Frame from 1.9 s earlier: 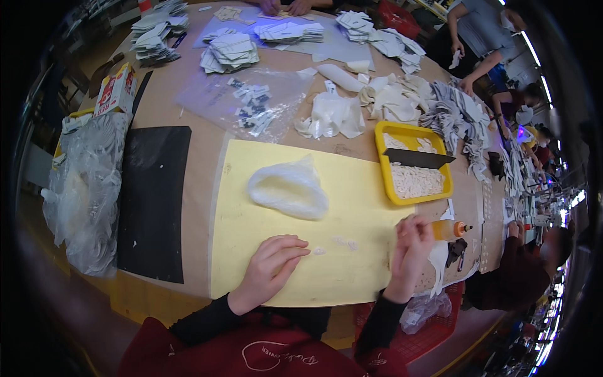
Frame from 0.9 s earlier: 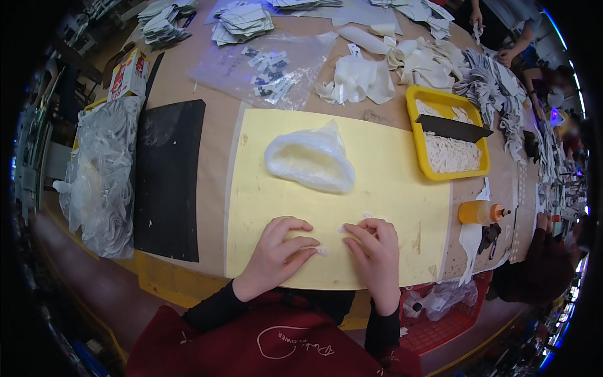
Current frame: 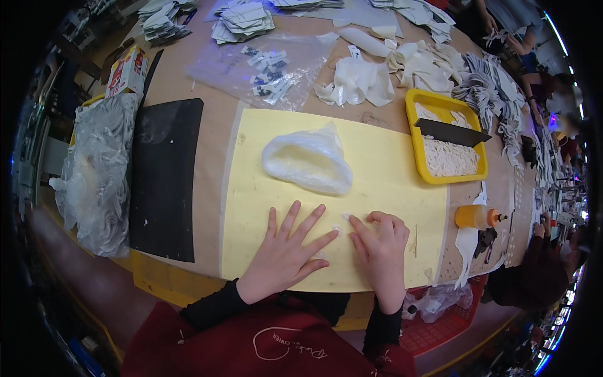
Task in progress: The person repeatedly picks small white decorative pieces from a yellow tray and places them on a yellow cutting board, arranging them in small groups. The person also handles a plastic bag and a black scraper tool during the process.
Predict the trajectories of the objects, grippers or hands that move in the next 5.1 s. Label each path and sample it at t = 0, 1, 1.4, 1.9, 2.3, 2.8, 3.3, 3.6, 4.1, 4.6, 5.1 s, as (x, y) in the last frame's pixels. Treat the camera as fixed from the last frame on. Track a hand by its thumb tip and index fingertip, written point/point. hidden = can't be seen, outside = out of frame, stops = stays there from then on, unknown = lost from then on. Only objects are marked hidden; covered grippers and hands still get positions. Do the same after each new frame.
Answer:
small white oval piece: (335, 229) (315, 203) (307, 199) (307, 199) (307, 199) (307, 199) (309, 228) (303, 227) (279, 245) hidden hidden
small white oval piece: (346, 216) (332, 236) (326, 246) stops
small white oval piece: (379, 225) (379, 225) (379, 225) (365, 229) (340, 238) stops
left hand: (324, 263)/(336, 234) (301, 232)/(308, 205) (293, 228)/(303, 209) (319, 266)/(324, 253) (311, 251)/(321, 240) (301, 236)/(310, 222) (302, 237)/(307, 227) (297, 233)/(299, 224) (258, 265)/(267, 254) (236, 254)/(245, 253) (287, 200)/(292, 187)
right hand: (356, 236)/(356, 219) (344, 256)/(339, 239) (393, 247)/(399, 226) (359, 247)/(359, 229) (375, 252)/(380, 234) (369, 249)/(372, 231) (364, 255)/(367, 240) (322, 276)/(321, 263) (276, 285)/(272, 260) (288, 288)/(276, 272) (415, 233)/(408, 221)

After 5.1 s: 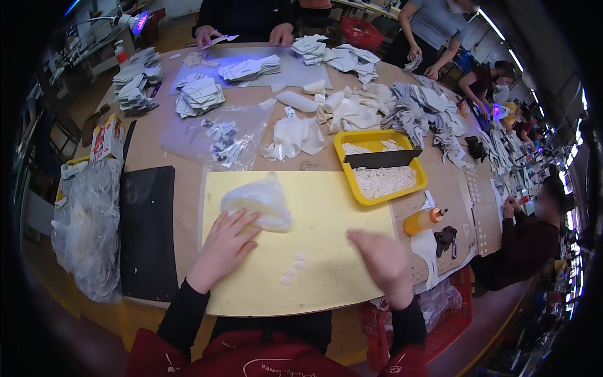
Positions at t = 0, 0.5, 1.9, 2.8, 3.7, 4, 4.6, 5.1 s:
small translucent white plastic bag: (256, 204) (225, 191) (217, 187) stops
bunch of small white oval pieces: (380, 182) (380, 182) (370, 183) (335, 212) (337, 219) stops
left hand: (253, 243)/(256, 232) (228, 227)/(228, 214) (353, 168)/(358, 160) stops
right hand: (360, 245)/(350, 236) (382, 145)/(387, 140) (359, 185)/(365, 181) (327, 222)/(330, 217) (367, 195)/(373, 193) (382, 190)/(388, 191) (358, 187)/(362, 177) (351, 188)/(358, 186)

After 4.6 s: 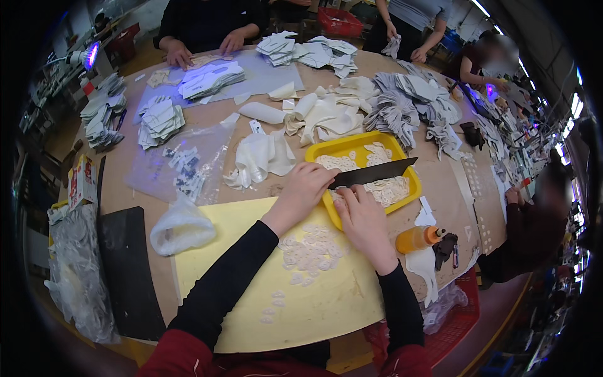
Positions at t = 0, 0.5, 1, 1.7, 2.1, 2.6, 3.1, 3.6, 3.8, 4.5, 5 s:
right hand: (337, 204)/(342, 192) (329, 207)/(338, 202) (331, 202)/(340, 204) (306, 228)/(317, 223) (345, 203)/(348, 199) (345, 200)/(349, 200) (357, 194)/(360, 193) (373, 186)/(375, 187) (371, 186)/(373, 186) (382, 183)/(386, 173) (383, 176)/(383, 167)

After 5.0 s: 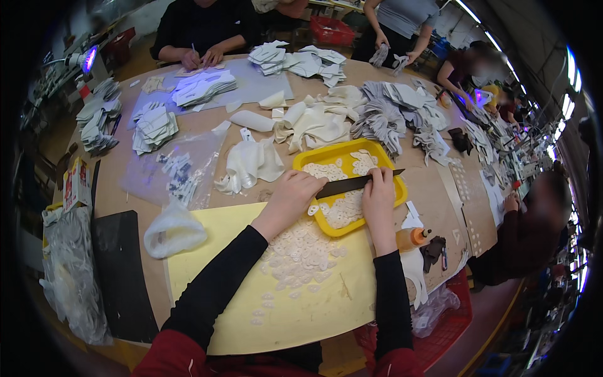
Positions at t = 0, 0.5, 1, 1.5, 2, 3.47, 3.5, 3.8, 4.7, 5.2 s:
right hand: (370, 182)/(370, 173) (371, 182)/(378, 168) (335, 204)/(340, 203) (320, 206)/(328, 209) (325, 206)/(327, 207) (337, 208)/(333, 209) (337, 208)/(334, 206) (313, 227)/(326, 210) (321, 210)/(326, 209) (334, 205)/(331, 215)

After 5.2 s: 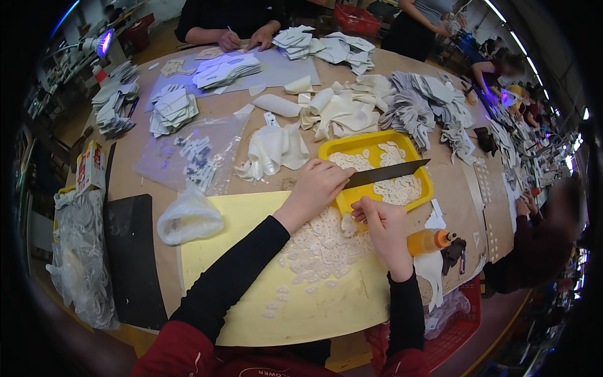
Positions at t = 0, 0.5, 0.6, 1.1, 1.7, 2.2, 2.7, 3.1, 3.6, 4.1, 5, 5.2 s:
right hand: (360, 198)/(356, 209) (344, 208)/(355, 214) (338, 209)/(350, 211) (334, 221)/(352, 214) (330, 211)/(348, 213) (337, 211)/(347, 219) (373, 190)/(378, 200) (355, 200)/(361, 199) (347, 201)/(353, 208) (340, 204)/(348, 208) (341, 203)/(348, 213) (353, 197)/(356, 196)

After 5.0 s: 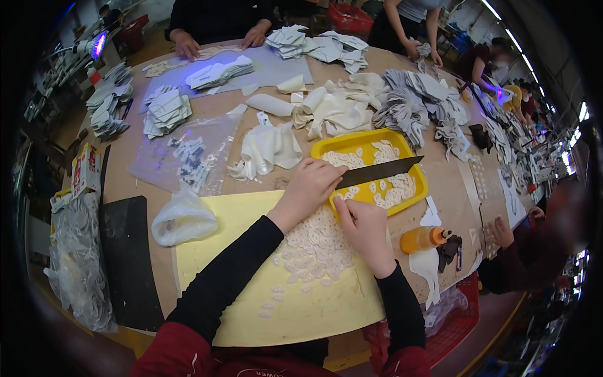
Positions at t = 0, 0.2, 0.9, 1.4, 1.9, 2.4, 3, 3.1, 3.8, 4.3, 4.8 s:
right hand: (335, 202)/(342, 212) (347, 195)/(350, 195) (333, 215)/(348, 215) (335, 199)/(347, 214) (359, 192)/(361, 198) (339, 203)/(350, 217) (340, 206)/(351, 218) (335, 207)/(347, 218) (321, 213)/(333, 220) (347, 207)/(354, 207) (330, 205)/(341, 214)

